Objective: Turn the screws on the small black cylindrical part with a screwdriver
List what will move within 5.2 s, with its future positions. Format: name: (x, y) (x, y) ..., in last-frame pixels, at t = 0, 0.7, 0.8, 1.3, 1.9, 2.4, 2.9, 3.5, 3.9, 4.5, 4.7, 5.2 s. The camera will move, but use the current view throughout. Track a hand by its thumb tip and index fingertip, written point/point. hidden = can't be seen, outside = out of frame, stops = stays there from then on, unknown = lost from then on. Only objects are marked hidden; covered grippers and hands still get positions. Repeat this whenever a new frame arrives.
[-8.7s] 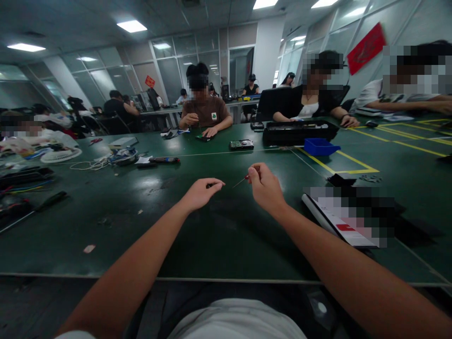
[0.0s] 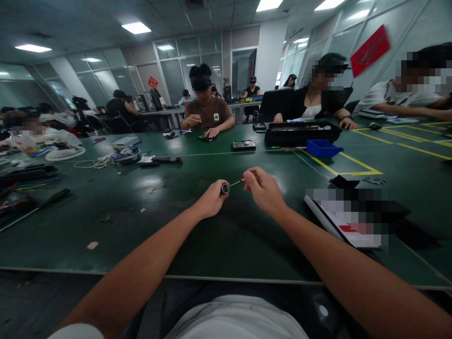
red-handled screwdriver: (242, 180) (244, 177) (246, 178) (245, 178) (243, 181) (244, 181) (250, 177) (245, 178) (243, 180) (252, 177) (249, 176) (244, 178)
right hand: (244, 172)/(243, 179) (249, 169)/(247, 173) (255, 167)/(250, 174) (251, 167)/(249, 173) (246, 172)/(243, 180) (249, 172)/(245, 171) (258, 167)/(255, 172) (250, 168)/(248, 174) (247, 172)/(245, 178) (258, 166)/(256, 174) (256, 165)/(253, 172) (247, 171)/(247, 176)

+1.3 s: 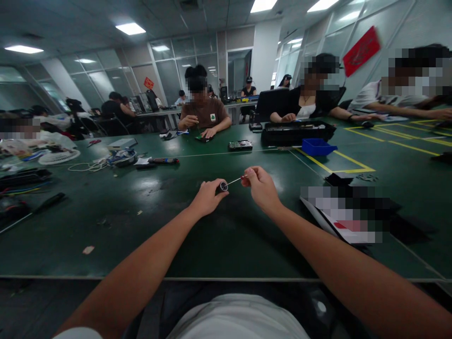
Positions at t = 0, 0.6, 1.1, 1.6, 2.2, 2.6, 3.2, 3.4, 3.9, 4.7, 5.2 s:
right hand: (248, 167)/(245, 173) (242, 172)/(240, 180) (245, 172)/(242, 171) (254, 166)/(251, 172) (246, 168)/(245, 174) (244, 172)/(242, 178) (254, 166)/(252, 174) (252, 165)/(249, 172) (243, 171)/(243, 176) (246, 169)/(245, 170) (252, 164)/(250, 171)

